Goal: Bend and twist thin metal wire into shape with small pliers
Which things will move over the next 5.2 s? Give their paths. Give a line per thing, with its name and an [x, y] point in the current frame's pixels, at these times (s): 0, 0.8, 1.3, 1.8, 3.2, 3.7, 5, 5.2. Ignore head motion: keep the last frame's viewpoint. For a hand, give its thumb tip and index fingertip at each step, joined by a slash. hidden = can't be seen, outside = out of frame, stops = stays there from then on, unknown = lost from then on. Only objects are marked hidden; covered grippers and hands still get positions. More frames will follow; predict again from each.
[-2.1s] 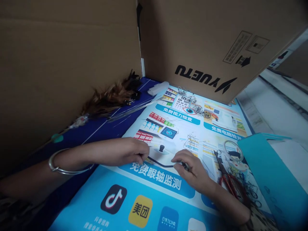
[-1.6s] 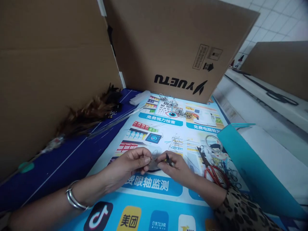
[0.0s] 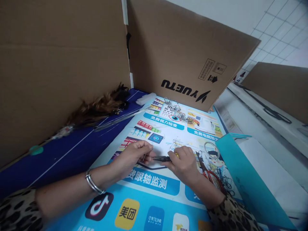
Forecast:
small dark pliers: [165, 158] [162, 161] [161, 162] [160, 161] [164, 162] [161, 161] [157, 163] [158, 162]
right hand: [163, 164]/[170, 155] [163, 166]/[169, 159] [168, 159]/[170, 160] [168, 162]/[169, 162] [161, 165]/[167, 167] [166, 161]/[169, 160] [166, 159]/[166, 159] [166, 160]/[166, 160]

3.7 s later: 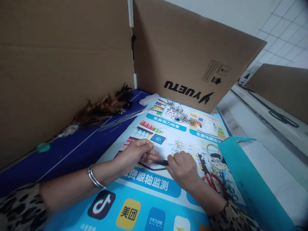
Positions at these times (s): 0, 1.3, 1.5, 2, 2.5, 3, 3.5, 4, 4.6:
left hand: [155, 143]/[153, 148] [159, 150]/[154, 155] [158, 149]/[154, 154] [159, 151]/[157, 155] [160, 154]/[159, 160] [160, 156]/[159, 162] [159, 156]/[159, 161] [156, 148]/[157, 152] [158, 152]/[158, 155]
right hand: [168, 162]/[171, 161] [168, 161]/[168, 160] [168, 161]/[168, 161] [165, 167]/[167, 166] [160, 172]/[162, 170] [160, 175]/[164, 175] [159, 172]/[163, 170] [164, 165]/[170, 171] [163, 167]/[168, 171]

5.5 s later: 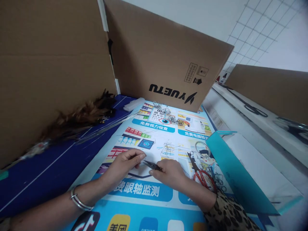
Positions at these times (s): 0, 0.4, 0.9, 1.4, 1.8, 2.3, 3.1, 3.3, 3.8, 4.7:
small dark pliers: [154, 166] [155, 165] [174, 151] [164, 160] [148, 167] [156, 164] [142, 186] stops
thin metal wire piece: [144, 160] [146, 161] [167, 148] hidden hidden hidden hidden hidden hidden hidden
thin metal wire piece: hidden hidden hidden hidden hidden [135, 174] [130, 177] stops
left hand: [145, 155]/[145, 157] [145, 159]/[147, 158] [144, 157]/[146, 157] [138, 150]/[139, 148] [125, 147]/[128, 145] [118, 170]/[118, 172] [113, 177]/[115, 178] [112, 179]/[117, 177] [113, 179]/[118, 175] [112, 186]/[115, 179]
right hand: [151, 171]/[160, 174] [153, 172]/[162, 174] [174, 155]/[180, 157] [161, 163]/[166, 161] [148, 171]/[150, 166] [153, 169]/[157, 167] [138, 194]/[141, 180] [139, 192]/[141, 180] [140, 191]/[139, 182] [139, 192]/[139, 183]

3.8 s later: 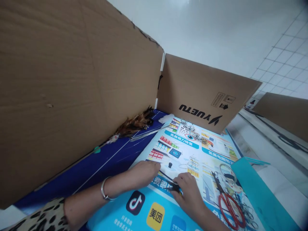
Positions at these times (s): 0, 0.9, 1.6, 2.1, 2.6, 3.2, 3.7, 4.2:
small dark pliers: [175, 188] [175, 188] [175, 188] [175, 186] [175, 186] [175, 186] [180, 181] [174, 189]
thin metal wire piece: [167, 176] [166, 176] [166, 175] [165, 175] [166, 175] [166, 176] [169, 177] [171, 182]
left hand: [156, 174]/[158, 172] [155, 179]/[156, 174] [149, 176]/[154, 175] [152, 189]/[154, 179] [152, 183]/[153, 183] [153, 183]/[153, 183] [159, 176]/[158, 179] [165, 187]/[167, 187]
right hand: [173, 191]/[173, 183] [173, 191]/[173, 183] [173, 190]/[173, 182] [173, 189]/[173, 182] [173, 189]/[173, 181] [173, 189]/[172, 181] [177, 185]/[176, 178] [174, 191]/[171, 188]

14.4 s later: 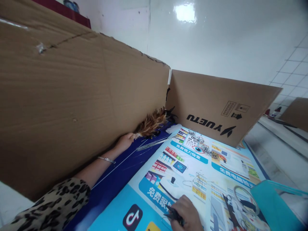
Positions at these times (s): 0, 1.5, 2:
small dark pliers: [175, 215] [180, 204] [184, 198]
brown feather duster: [149, 125] [148, 136] [148, 136]
left hand: [138, 137]/[138, 135] [147, 160]/[149, 155] [162, 194]/[162, 198]
right hand: [175, 217]/[170, 212] [176, 210]/[175, 207] [179, 203]/[177, 200]

